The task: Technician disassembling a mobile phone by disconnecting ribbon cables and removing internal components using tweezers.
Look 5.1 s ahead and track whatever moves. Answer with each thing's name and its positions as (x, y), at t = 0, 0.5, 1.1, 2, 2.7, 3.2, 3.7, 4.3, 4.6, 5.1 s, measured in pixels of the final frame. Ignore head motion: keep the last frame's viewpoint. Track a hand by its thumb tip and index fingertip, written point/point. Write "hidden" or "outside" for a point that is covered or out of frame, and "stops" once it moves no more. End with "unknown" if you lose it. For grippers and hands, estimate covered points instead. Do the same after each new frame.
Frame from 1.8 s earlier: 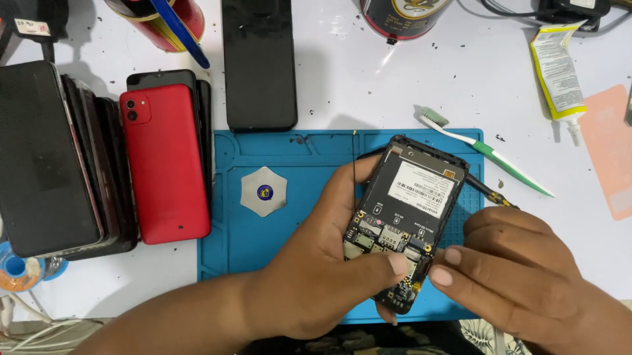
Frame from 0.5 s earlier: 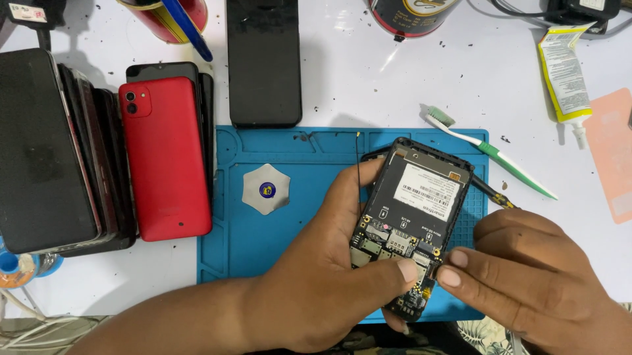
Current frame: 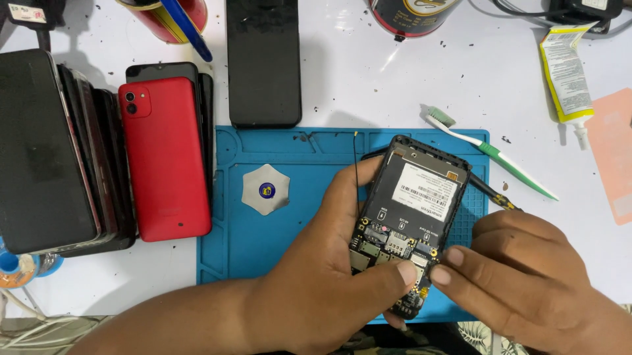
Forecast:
opened phone body with exposed motherboard: (410, 226) (417, 230) (406, 216) (410, 213) (421, 199) (430, 228) (419, 225) (449, 236) (461, 237) (453, 244)
curved metal tweezers: (497, 342) (497, 340) (496, 337) (509, 343) (561, 256) (570, 226) (547, 227) (574, 224) (573, 236) (598, 252)
left hand: (409, 263)/(405, 165) (415, 267)/(406, 165) (407, 259)/(394, 164) (414, 258)/(397, 160) (400, 232)/(409, 174) (408, 238)/(407, 179) (402, 223)/(395, 194) (422, 251)/(440, 214) (420, 255)/(446, 223) (423, 253)/(446, 219)
right hand: (445, 271)/(440, 265) (456, 280)/(450, 268) (451, 267)/(437, 253) (461, 276)/(445, 261) (503, 187)/(522, 167) (531, 187)/(532, 174) (502, 202)/(510, 167) (490, 222)/(507, 194) (512, 243)/(514, 199) (542, 251)/(519, 241)

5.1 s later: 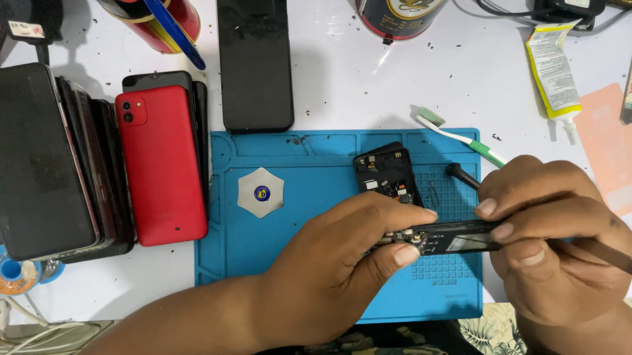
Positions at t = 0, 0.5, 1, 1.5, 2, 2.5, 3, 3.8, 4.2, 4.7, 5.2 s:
opened phone body with exposed motherboard: (437, 239) (439, 249) (436, 247) (430, 249) (428, 254) (428, 249) (416, 227) (424, 260) (365, 181) (338, 147) (340, 147)
curved metal tweezers: (578, 243) (591, 258) (580, 242) (574, 239) (581, 262) (569, 248) (513, 181) (506, 196) (525, 156) (416, 194) (433, 191)
small blue circuit board: (405, 198) (405, 198) (405, 198) (405, 198) (405, 198) (405, 198) hidden hidden hidden (402, 213) (426, 200)
left hand: (406, 247)/(430, 214) (406, 257)/(427, 233) (403, 243)/(415, 222) (410, 247)/(425, 227) (406, 252)/(423, 232) (409, 247)/(426, 219) (383, 217)/(393, 217) (406, 234)/(385, 262) (317, 145)/(327, 146) (291, 123)/(314, 106) (295, 127)/(318, 110)
right hand: (524, 242)/(504, 234) (535, 269)/(513, 258) (517, 229)/(505, 230) (509, 231)/(501, 232) (505, 253)/(507, 244) (496, 234)/(516, 230) (489, 206)/(489, 163) (454, 215)/(460, 198) (513, 169)/(498, 137) (404, 234)/(406, 192) (425, 205)/(422, 191)

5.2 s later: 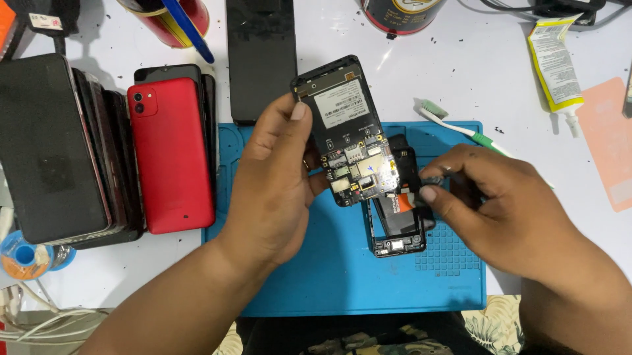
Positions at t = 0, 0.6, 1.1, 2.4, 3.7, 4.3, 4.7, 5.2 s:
opened phone body with exposed motherboard: (346, 132) (339, 123) (336, 125) (359, 172) (367, 179) (361, 174) (317, 139) (316, 136)
curved metal tweezers: (436, 179) (416, 189) hidden hidden (453, 270) (457, 254) (469, 176) (443, 160)
left hand: (303, 111)/(324, 97) (296, 111)/(308, 103) (286, 107)/(297, 89) (309, 126)/(326, 128) (339, 166)/(401, 161) (325, 145)/(381, 150) (262, 111)/(337, 109) (261, 102)/(334, 107)
right hand: (428, 193)/(426, 180) (405, 204)/(403, 186) (395, 196)/(391, 189) (406, 225)/(419, 229) (417, 240)/(411, 214) (417, 229)/(416, 202) (489, 158)/(432, 171) (446, 145)/(431, 137)

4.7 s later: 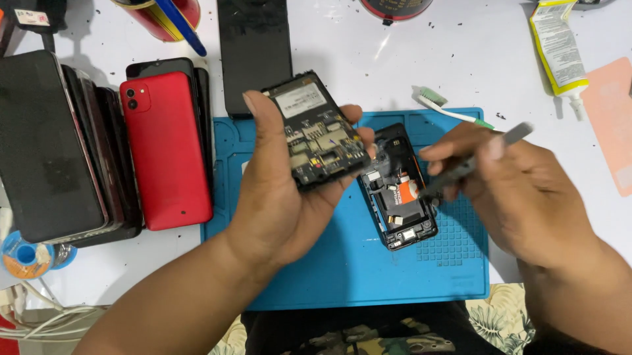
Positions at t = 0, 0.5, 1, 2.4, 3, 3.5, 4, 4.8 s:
opened phone body with exposed motherboard: (311, 131) (310, 128) (312, 129) (324, 135) (347, 156) (342, 156) (341, 160) (341, 162)
curved metal tweezers: (469, 165) (443, 149) (432, 155) (426, 223) (466, 236) (456, 269) (415, 288) (405, 284)
left hand: (252, 103)/(331, 99) (251, 94)/(329, 97) (254, 93)/(336, 103) (273, 106)/(343, 102) (318, 138)/(378, 133) (306, 132)/(367, 131) (308, 149)/(377, 146) (317, 159)/(362, 134)
right hand: (489, 145)/(431, 161) (444, 134)/(430, 126) (430, 143)/(421, 133) (429, 222)/(427, 216) (424, 236)/(420, 230) (418, 228)/(409, 218) (414, 253)/(396, 235) (400, 258)/(377, 231)

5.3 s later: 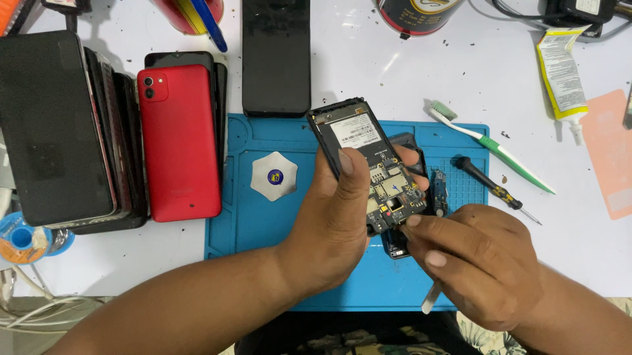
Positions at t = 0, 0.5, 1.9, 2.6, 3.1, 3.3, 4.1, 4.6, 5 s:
curved metal tweezers: (433, 292) (428, 291) (436, 287) (450, 274) (509, 245) (504, 260) (464, 263) (461, 259) (473, 255)
left hand: (348, 159)/(388, 143) (331, 140)/(392, 142) (338, 137)/(394, 143) (336, 142)/(407, 151) (316, 124)/(397, 138) (312, 122)/(389, 127) (318, 124)/(390, 136) (314, 121)/(406, 148) (310, 118)/(393, 137)
right hand: (415, 242)/(431, 256) (425, 264)/(417, 243) (416, 242)/(429, 244) (411, 237)/(426, 217) (519, 270)/(527, 254) (470, 260)/(512, 254) (441, 262)/(460, 253) (448, 270)/(450, 253) (456, 257)/(462, 242)

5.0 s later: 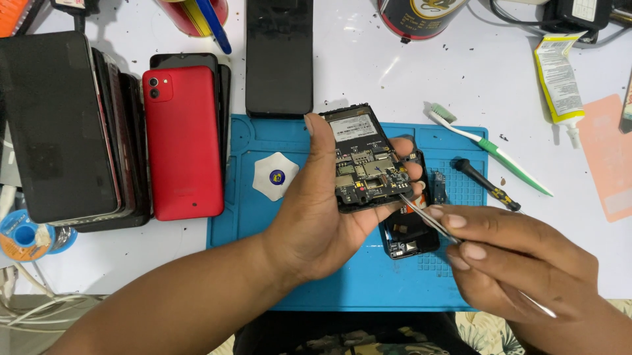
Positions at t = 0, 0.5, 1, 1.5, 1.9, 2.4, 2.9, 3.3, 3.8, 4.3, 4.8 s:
curved metal tweezers: (472, 252) (467, 254) (466, 259) (484, 236) (476, 252) (470, 251) (473, 246) (480, 235) (474, 238) (476, 234) (478, 225)
left hand: (312, 118)/(394, 137) (319, 123)/(407, 146) (321, 126)/(399, 139) (321, 128)/(394, 135) (309, 123)/(406, 141) (310, 125)/(412, 148) (313, 128)/(414, 151) (314, 126)/(411, 146) (308, 127)/(398, 138) (308, 128)/(404, 140) (312, 128)/(406, 144)
right hand: (455, 255)/(461, 240) (446, 248)/(456, 246) (447, 261)/(453, 251) (468, 238)/(482, 229) (464, 259)/(475, 250) (453, 253)/(465, 248) (453, 249)/(464, 246) (468, 243)/(476, 234) (468, 245)/(476, 241) (466, 244)/(476, 239) (467, 235)/(479, 225)

